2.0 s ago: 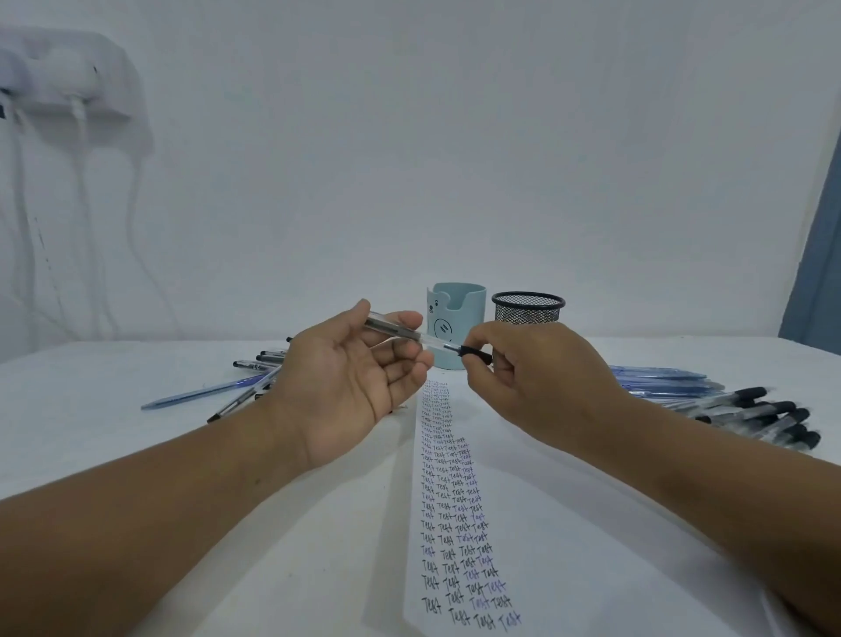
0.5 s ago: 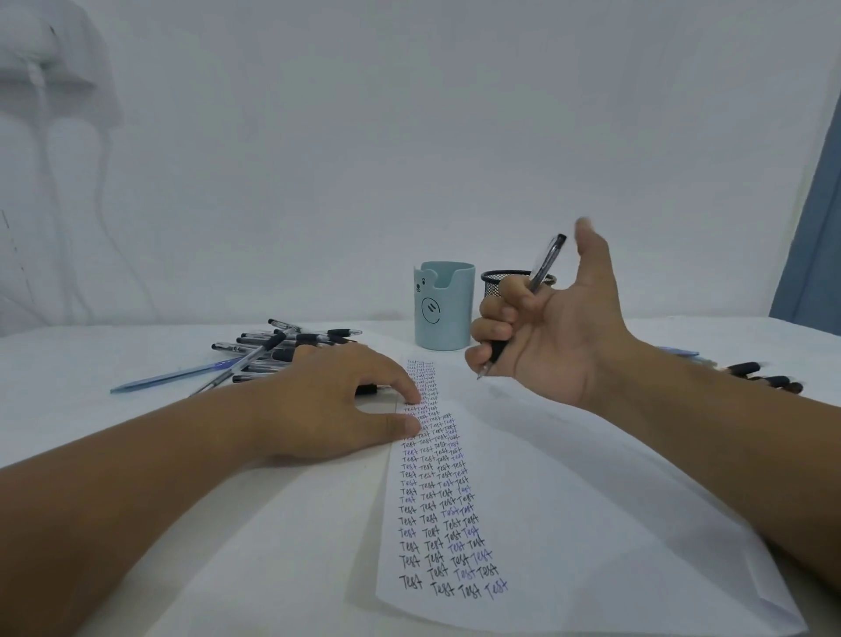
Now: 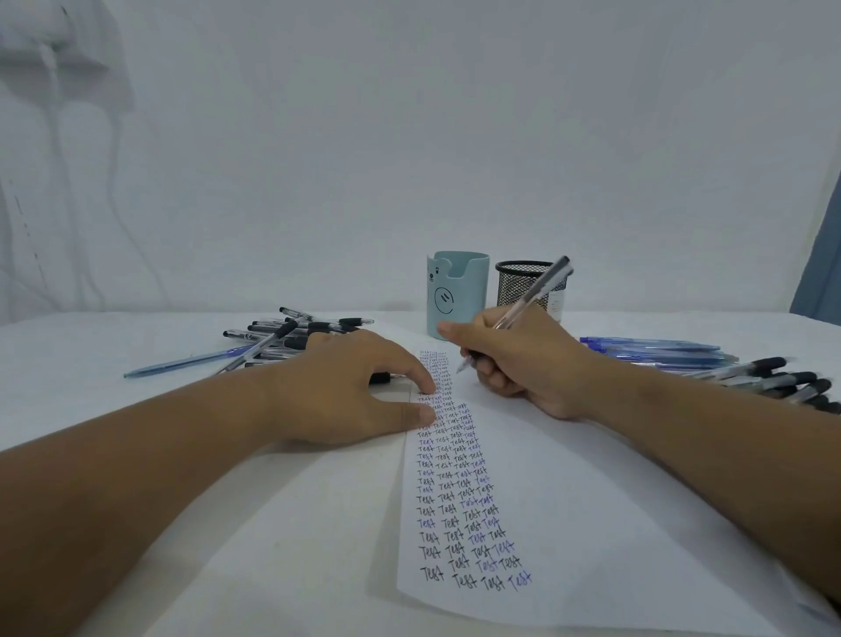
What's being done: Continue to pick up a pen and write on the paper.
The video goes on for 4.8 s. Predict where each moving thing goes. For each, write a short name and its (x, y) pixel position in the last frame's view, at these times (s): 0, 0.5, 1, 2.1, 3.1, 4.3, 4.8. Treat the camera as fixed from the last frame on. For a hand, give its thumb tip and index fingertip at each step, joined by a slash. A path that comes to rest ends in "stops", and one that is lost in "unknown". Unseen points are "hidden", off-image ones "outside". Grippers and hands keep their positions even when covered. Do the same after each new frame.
clear pen with black grip: (515, 313) (501, 317) (500, 316) (503, 317) (485, 309) hidden hidden
left hand: (441, 412)/(444, 390) (441, 410)/(442, 388) (455, 417)/(449, 385) (440, 409)/(443, 386) (443, 400)/(440, 382) (380, 353)/(389, 350) (243, 363)/(238, 358)
right hand: (437, 330)/(476, 350) (452, 379)/(471, 380) (452, 379)/(475, 377) (453, 376)/(485, 374) (488, 311)/(502, 336) (477, 370)/(462, 375) (442, 397)/(434, 398)

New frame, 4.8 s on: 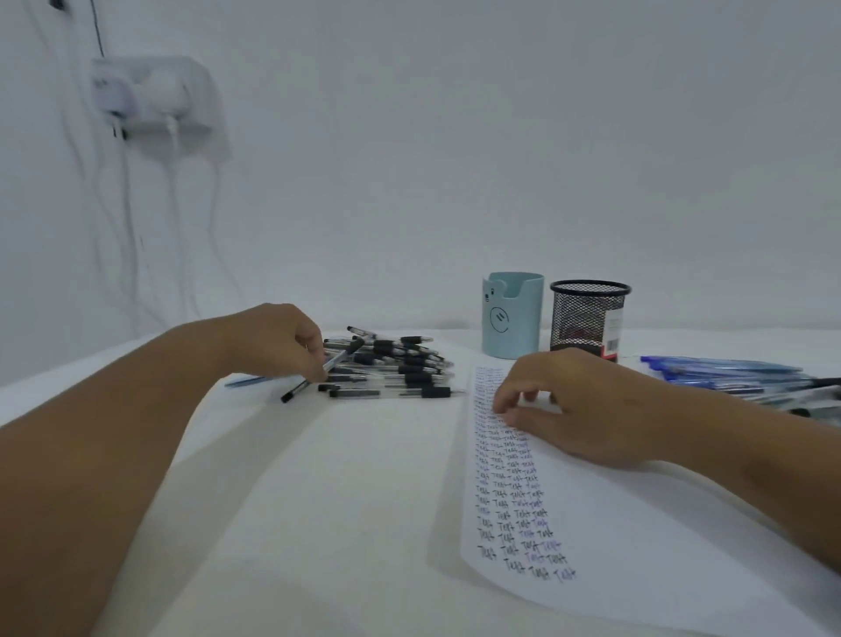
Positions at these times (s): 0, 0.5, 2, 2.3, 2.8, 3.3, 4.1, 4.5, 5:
blue ballpoint pen: (250, 381) (302, 368) (447, 323) (472, 314) (560, 335) (546, 344) (549, 342) (547, 342) (558, 336)
left hand: (321, 376)/(317, 372) (294, 374)/(289, 378) (397, 276)/(433, 305) (422, 274)/(475, 299) (507, 425)/(495, 402) (512, 435)/(503, 403) (511, 433)/(501, 406) stops
right hand: (501, 412)/(493, 413) (502, 413)/(491, 414) (524, 355)/(505, 340) (510, 349)/(529, 364) (491, 371)/(535, 372) (502, 385)/(528, 388) (501, 379)/(529, 383) (500, 376)/(533, 379) (499, 363)/(534, 375)

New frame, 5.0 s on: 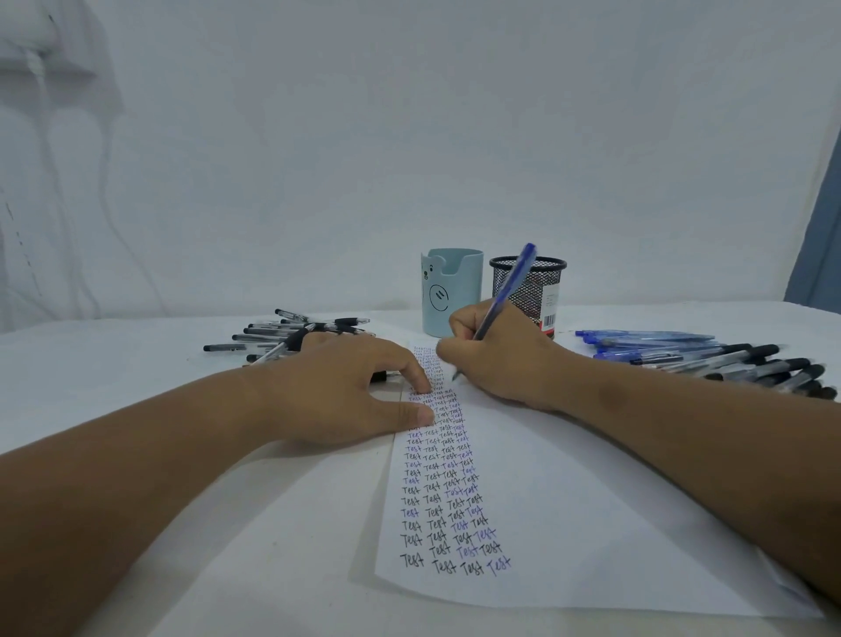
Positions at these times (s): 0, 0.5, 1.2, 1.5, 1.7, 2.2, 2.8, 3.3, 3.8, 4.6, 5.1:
blue ballpoint pen: (494, 311) (477, 291) (656, 335) (657, 334) (645, 320) (635, 335) hidden hidden hidden hidden hidden
clear pen with black grip: hidden hidden hidden hidden hidden hidden hidden (337, 310) (375, 253) (347, 299) (395, 305)
left hand: (441, 414)/(441, 386) (441, 411)/(436, 385) (507, 437)/(486, 397) (501, 436)/(485, 389) (498, 435)/(481, 386) (489, 404)/(489, 372) (321, 379)/(325, 368) (331, 308)/(334, 327) (356, 261)/(373, 252) (290, 244)/(302, 270) (339, 248)/(384, 268)
right hand: (436, 343)/(472, 353) (473, 287)/(470, 317) (673, 329)/(651, 335) (682, 320)/(656, 326) (653, 312)/(626, 310) (631, 302)/(615, 301) (445, 401)/(432, 401) (443, 404)/(433, 398) (443, 399)/(440, 395) (443, 400)/(436, 397) (424, 346)/(449, 362)

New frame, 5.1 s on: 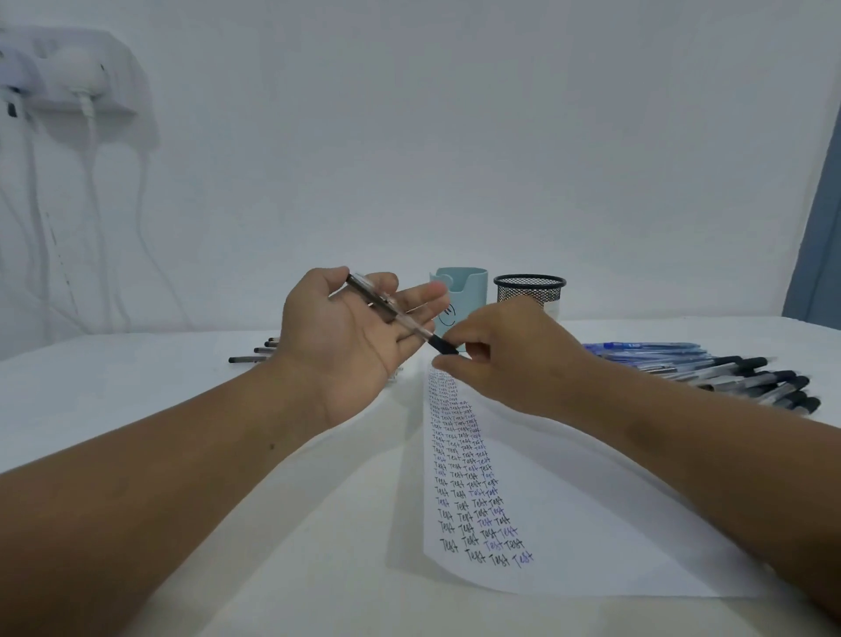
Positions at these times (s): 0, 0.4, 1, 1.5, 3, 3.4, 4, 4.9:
clear pen with black grip: (407, 320) (509, 325) (491, 335) (490, 338) (495, 333) (516, 303) (493, 314) (737, 361)
left hand: (358, 270)/(398, 288) (443, 414)/(445, 407) (446, 410)/(444, 404) (445, 410)/(442, 405) (444, 411)/(444, 402) (443, 411)/(443, 406) (446, 409)/(444, 404) (497, 430)/(484, 394)
right hand: (433, 357)/(456, 372) (453, 343)/(459, 365) (448, 378)/(477, 382) (450, 379)/(476, 385) (457, 375)/(485, 376) (466, 297)/(492, 338) (483, 314)/(479, 341) (708, 370)/(679, 366)

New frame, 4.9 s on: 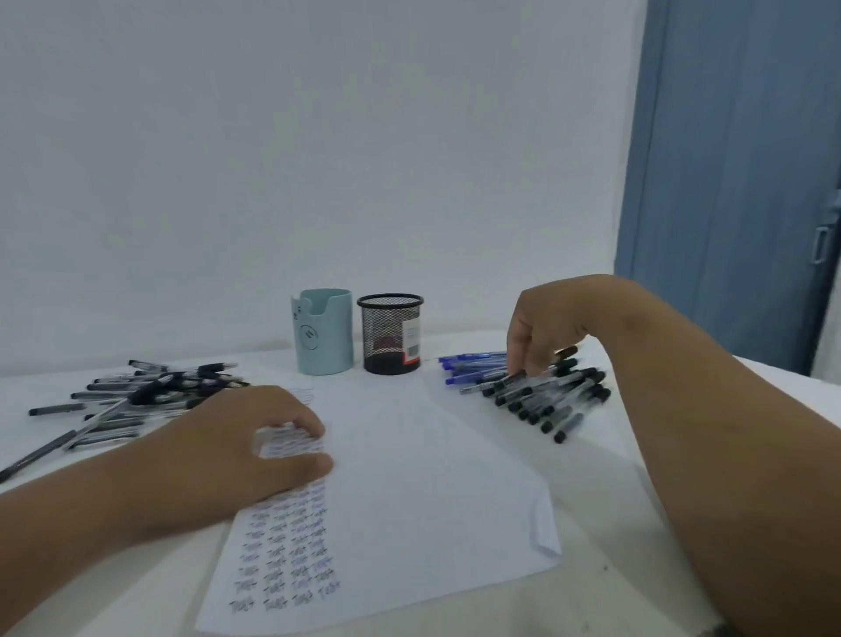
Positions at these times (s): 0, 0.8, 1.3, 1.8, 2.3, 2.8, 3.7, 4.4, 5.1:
clear pen with black grip: hidden hidden (148, 403) (207, 333) (185, 327) (193, 337) (351, 307) (350, 349) (346, 351)
left hand: (330, 458)/(331, 420) (207, 383)/(224, 382) (155, 417)/(160, 423) (199, 327)/(208, 333) (113, 279)/(140, 306) (122, 298)/(122, 311) (290, 381)/(286, 359) (293, 439)/(296, 428) (292, 436)/(297, 427)
right hand: (533, 374)/(512, 373) (305, 420)/(295, 418) (296, 432)/(288, 433) (298, 433)/(287, 433) (297, 435)/(287, 433) (296, 433)/(286, 432) (343, 347)/(349, 365) (314, 398)/(332, 394) (310, 402)/(327, 401)

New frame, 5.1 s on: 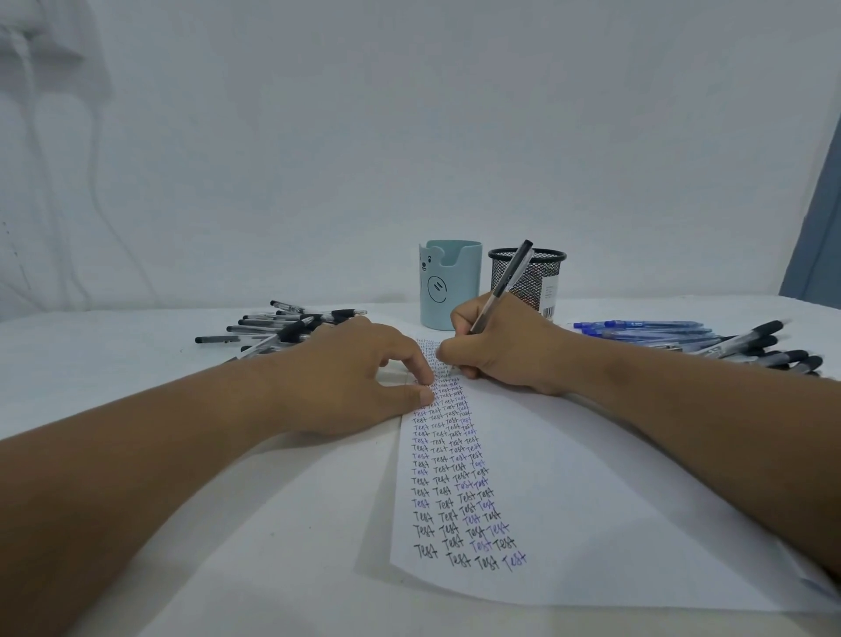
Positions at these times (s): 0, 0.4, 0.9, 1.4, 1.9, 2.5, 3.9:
clear pen with black grip: (491, 303) (493, 302) (493, 304) (493, 303) (515, 263) (468, 305) hidden
left hand: (436, 388)/(436, 379) (437, 388)/(440, 379) (436, 388)/(437, 378) (437, 389)/(438, 380) (442, 391)/(442, 377) (439, 390)/(436, 382) (389, 340)/(399, 339)
right hand: (447, 355)/(471, 355) (449, 351)/(473, 351) (450, 349)/(476, 350) (451, 348)/(480, 348) (457, 259)/(486, 308) (469, 302)/(466, 325) (497, 344)/(480, 349)

